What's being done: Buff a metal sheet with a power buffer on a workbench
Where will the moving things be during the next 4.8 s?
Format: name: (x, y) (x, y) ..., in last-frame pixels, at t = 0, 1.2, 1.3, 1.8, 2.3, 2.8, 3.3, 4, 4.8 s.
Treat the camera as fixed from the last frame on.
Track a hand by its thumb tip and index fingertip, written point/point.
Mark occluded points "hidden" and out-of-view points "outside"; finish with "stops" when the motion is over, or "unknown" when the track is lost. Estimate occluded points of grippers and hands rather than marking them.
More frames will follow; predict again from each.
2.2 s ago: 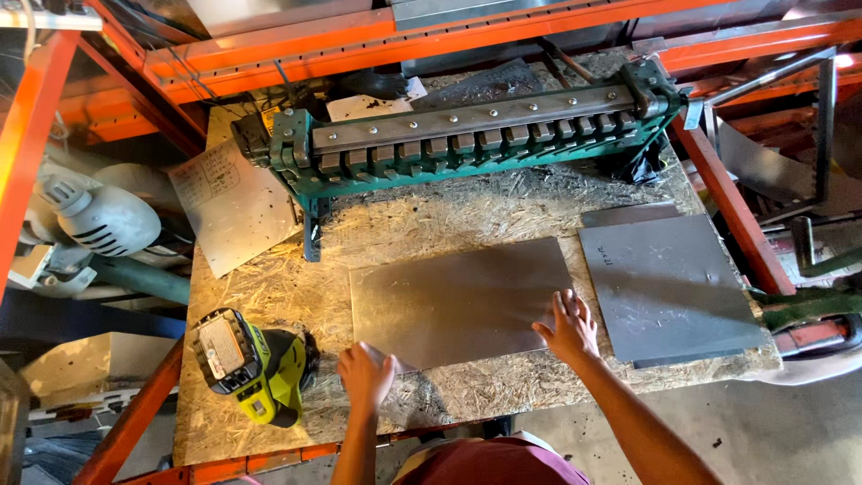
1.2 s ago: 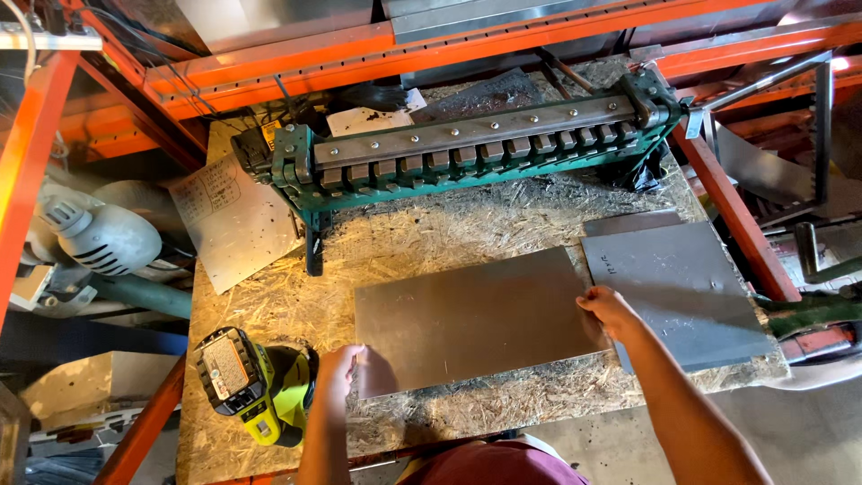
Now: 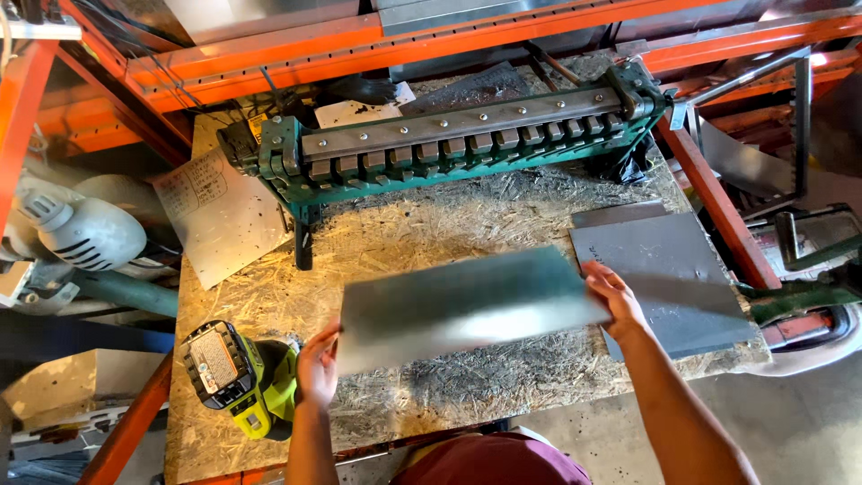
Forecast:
lime green cordless power buffer: (244, 380) (244, 380) (249, 380) (258, 371) (336, 348) (360, 345) (375, 353) (365, 299) (375, 321)
left hand: (332, 340)/(336, 329) (304, 414)/(264, 454) (278, 406)/(243, 428) (251, 402)/(272, 409) (326, 394)/(355, 397) (381, 385)/(376, 387) (397, 392)/(389, 398) (393, 334)/(381, 337) (399, 368)/(387, 366)
right hand: (586, 280)/(590, 262) (527, 336)/(549, 300) (527, 333)/(548, 298) (524, 332)/(547, 298) (519, 327)/(543, 293) stops

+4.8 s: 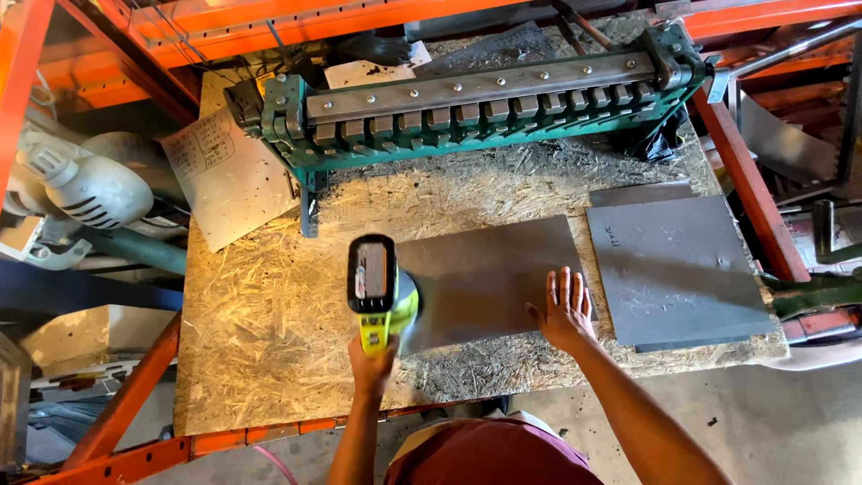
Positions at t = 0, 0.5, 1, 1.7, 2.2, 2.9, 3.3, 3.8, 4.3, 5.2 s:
lime green cordless power buffer: (379, 292) (394, 344) (420, 301) (418, 233) (426, 282) (450, 307) (447, 241) (459, 247) (486, 302) (485, 246)
left hand: (401, 339)/(389, 337) (410, 393)/(399, 398) (440, 348)/(430, 360) (439, 273)/(429, 271) (448, 335)/(439, 333) (465, 356)/(456, 366) (463, 291)/(456, 287) (477, 299)/(469, 296) (494, 359)/(490, 356) (494, 300)/(488, 294)
right hand: (527, 304)/(551, 272) (527, 304)/(553, 270) (529, 303)/(554, 271) (529, 302)/(554, 271) (527, 303)/(554, 272) (534, 300)/(553, 271) (542, 316)/(547, 279) stops

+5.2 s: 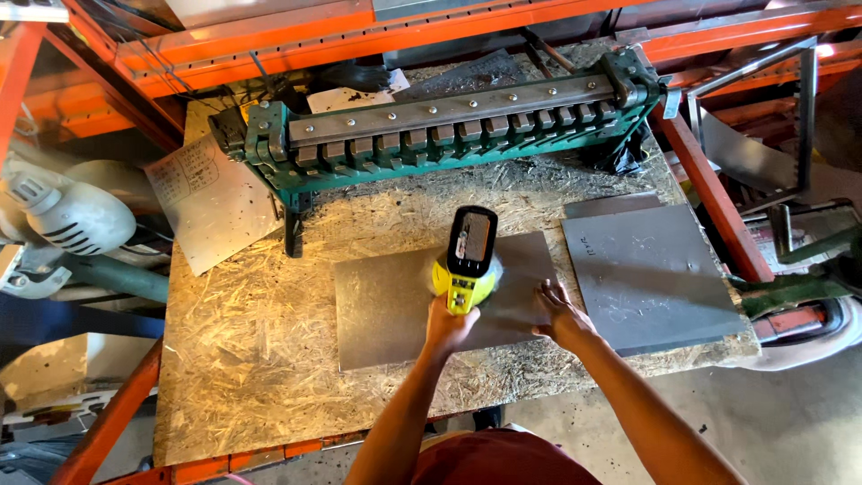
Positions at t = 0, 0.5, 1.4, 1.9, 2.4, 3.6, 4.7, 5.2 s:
lime green cordless power buffer: (467, 259) (463, 249) (470, 328) (472, 265) (469, 241) (424, 278) (402, 313) (390, 328)
left hand: (479, 312)/(473, 307) (474, 299)/(469, 289) (476, 386)/(474, 383) (490, 319)/(481, 314) (483, 292)/(474, 280) (448, 331)/(438, 325) (416, 367)/(413, 369) (407, 383)/(400, 391)

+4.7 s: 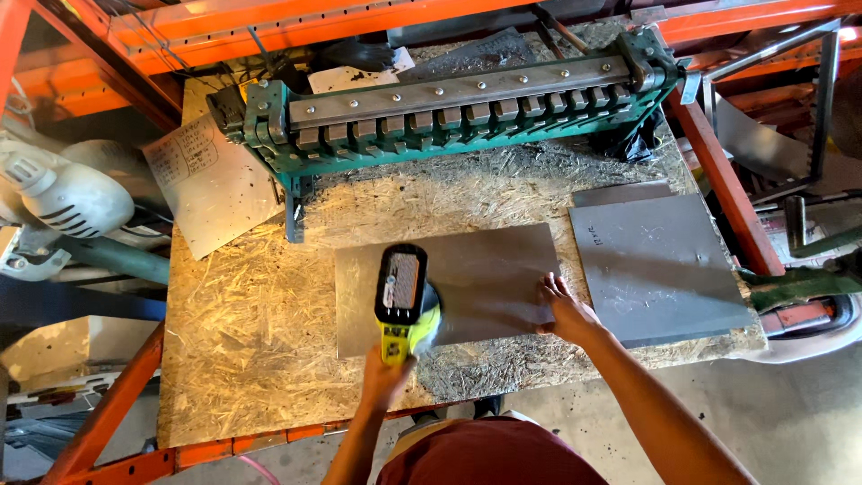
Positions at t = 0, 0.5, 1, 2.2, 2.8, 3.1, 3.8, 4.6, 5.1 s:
lime green cordless power buffer: (404, 302) (392, 317) (369, 251) (353, 332) (345, 307) (330, 270) (313, 269) (344, 339) (357, 266)
left hand: (418, 356)/(414, 358) (408, 372)/(401, 380) (397, 301)/(388, 299) (378, 390)/(369, 391) (370, 363)/(362, 363) (362, 317)/(352, 313) (345, 319)/(334, 311) (366, 399)/(356, 405) (386, 318)/(375, 311)

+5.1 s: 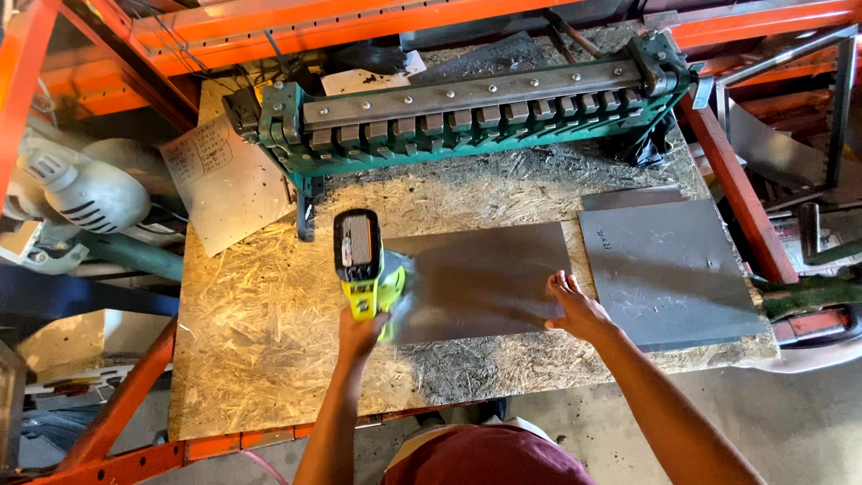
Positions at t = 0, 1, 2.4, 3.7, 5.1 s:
lime green cordless power buffer: (366, 264) (410, 277) (426, 253) (450, 321) (489, 229)
left hand: (395, 316)/(384, 310) (425, 342)/(418, 337) (445, 311)/(437, 305) (459, 385)/(451, 391) (503, 289)/(494, 276)

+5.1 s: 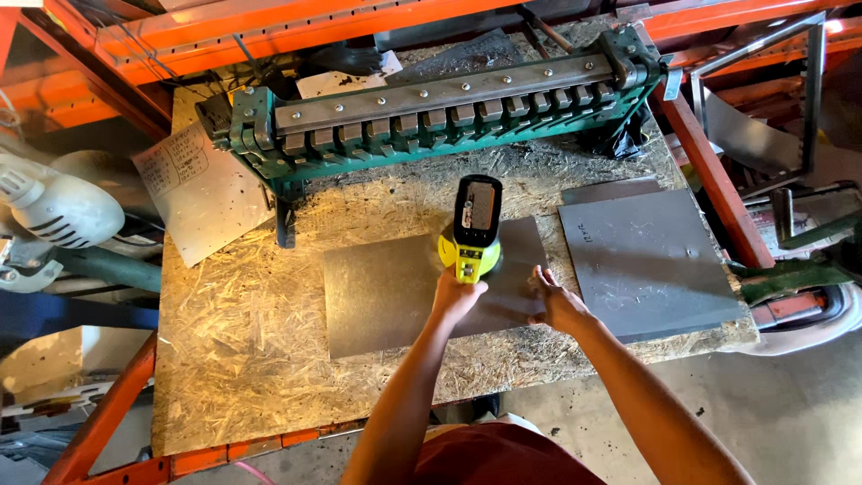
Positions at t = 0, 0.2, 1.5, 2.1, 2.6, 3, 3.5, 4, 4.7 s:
lime green cordless power buffer: (473, 229) (475, 249) (477, 247) (474, 236) (452, 274) (438, 293) (444, 335) (436, 275) (427, 240)
left hand: (489, 288)/(480, 276) (490, 308)/(482, 298) (492, 306)/(483, 296) (493, 291)/(480, 279) (466, 331)/(459, 329) (448, 355)/(445, 356) (454, 397)/(449, 395) (457, 334)/(449, 328) (447, 294)/(440, 281)

